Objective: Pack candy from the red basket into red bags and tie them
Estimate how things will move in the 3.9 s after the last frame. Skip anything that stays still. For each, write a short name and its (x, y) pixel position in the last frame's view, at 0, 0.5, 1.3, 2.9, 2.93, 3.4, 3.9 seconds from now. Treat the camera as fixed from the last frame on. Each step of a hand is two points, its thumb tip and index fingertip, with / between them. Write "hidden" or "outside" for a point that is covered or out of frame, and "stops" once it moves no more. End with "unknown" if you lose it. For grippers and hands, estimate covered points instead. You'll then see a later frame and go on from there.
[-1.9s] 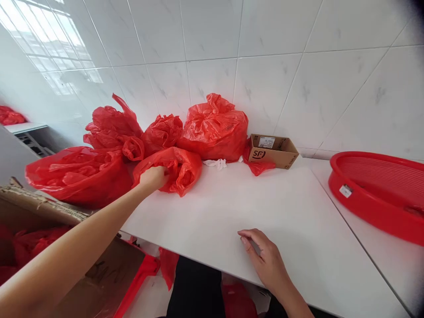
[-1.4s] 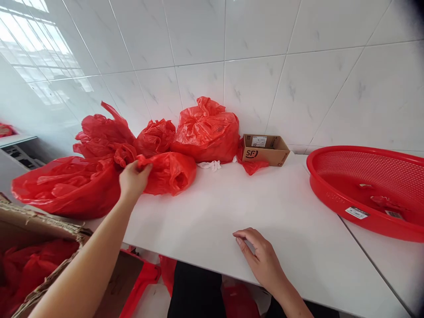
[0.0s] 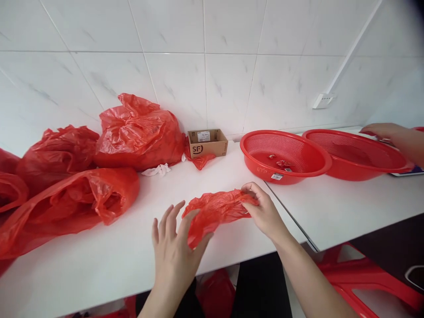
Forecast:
red plastic bag: (215, 210) (233, 215) (235, 227) (230, 262) (230, 262) (226, 251) hidden
large red candy packet: (284, 165) (284, 165) (284, 165) (284, 165) (284, 165) (276, 196) (241, 223)
left hand: (202, 229)/(198, 216) (212, 227)/(211, 220) (210, 217)/(202, 208) unknown
right hand: (242, 201)/(241, 197) (253, 200)/(253, 188) (233, 231)/(222, 224) (290, 199)/(281, 194) (291, 198)/(282, 194) (277, 212)/(268, 195) (236, 232)/(236, 217)

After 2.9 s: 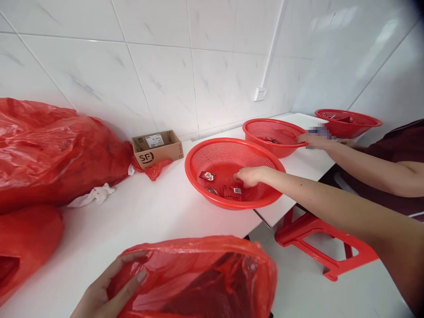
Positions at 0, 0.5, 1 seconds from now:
red plastic bag: (195, 278) (189, 269) hidden
large red candy packet: (232, 191) (228, 193) (170, 251)
left hand: (138, 271)/(142, 255) (144, 269)/(139, 241) unknown
right hand: (245, 188)/(238, 186) (234, 207)/(226, 191) (175, 260)/(181, 236)

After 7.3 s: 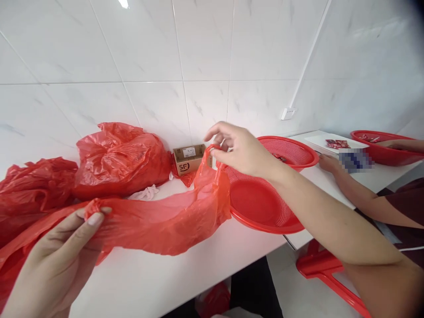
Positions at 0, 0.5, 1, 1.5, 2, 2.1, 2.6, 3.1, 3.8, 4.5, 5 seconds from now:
red plastic bag: (172, 221) (169, 235) (172, 227) (186, 230) (170, 232) (170, 242) (185, 228) (188, 236) (176, 251) (173, 263) (175, 264)
left hand: (103, 217)/(101, 209) (182, 198)/(181, 185) (166, 181)/(167, 199) (164, 198)/(170, 196) (155, 213)/(168, 204) (154, 215)/(169, 205) (145, 263)/(151, 263) (178, 218)/(181, 219) (166, 222)/(164, 242) (163, 232)/(164, 244) (164, 229)/(164, 231)
right hand: (218, 156)/(207, 148) (164, 179)/(149, 174) (173, 186)/(171, 178) (170, 200)/(161, 199) (168, 220)/(160, 207) (166, 225)/(162, 219) (202, 183)/(207, 189) (148, 201)/(164, 209) (175, 243)/(177, 240) (173, 244)/(165, 235) (170, 200)/(174, 213)

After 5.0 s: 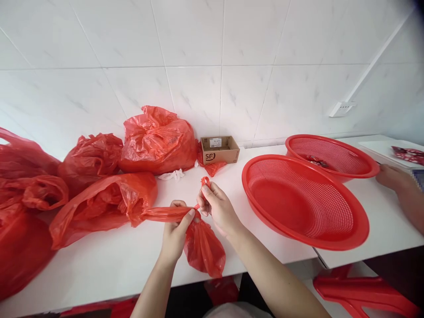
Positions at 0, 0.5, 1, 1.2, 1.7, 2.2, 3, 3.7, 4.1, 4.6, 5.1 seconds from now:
red plastic bag: (202, 243) (199, 223) (205, 228) (204, 232) (206, 236) (200, 240) (202, 261) (202, 262) (194, 253) (192, 258) (191, 253)
left hand: (192, 209)/(192, 211) (196, 221)/(197, 221) (201, 218)/(192, 216) (198, 215)/(187, 215) (200, 221)/(191, 219) (195, 214)/(186, 217) (196, 224)/(197, 223) (195, 222)/(195, 225) (187, 221)/(186, 226) (191, 228)/(195, 230) (185, 208)/(188, 216)
right hand: (203, 183)/(204, 196) (206, 214)/(205, 211) (208, 219)/(202, 212) (206, 218)/(204, 207) (207, 223)/(202, 205) (202, 224)/(195, 215) (204, 234)/(204, 230) (205, 223)/(205, 228) (212, 231)/(212, 238) (195, 226)/(196, 237) (199, 224)/(197, 220)

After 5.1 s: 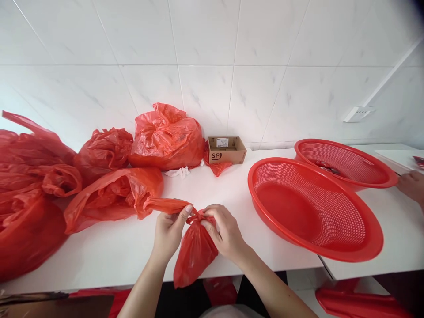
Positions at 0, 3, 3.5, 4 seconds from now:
red plastic basket: (345, 163) (345, 163) (345, 163) (298, 161)
right hand: (204, 221)/(202, 217) (205, 251)/(208, 251) (239, 232)/(232, 229) (291, 175)/(290, 172)

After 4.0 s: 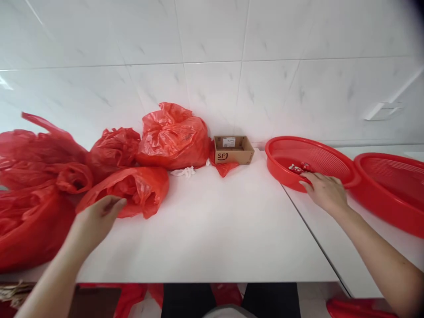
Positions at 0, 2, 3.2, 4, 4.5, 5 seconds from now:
red plastic bag: hidden (152, 244) (215, 230) (238, 223) (234, 229) (230, 235)
red plastic basket: (311, 164) (298, 175) stops
left hand: (126, 203)/(124, 204) (108, 227)/(113, 211) (192, 202)/(194, 209) (225, 219)/(220, 209) (193, 210)/(190, 213) (199, 210)/(199, 214)
right hand: (303, 178)/(302, 175) (194, 183)/(197, 174) (244, 255)/(239, 223) (246, 229)/(245, 202) (295, 219)/(285, 195) unknown

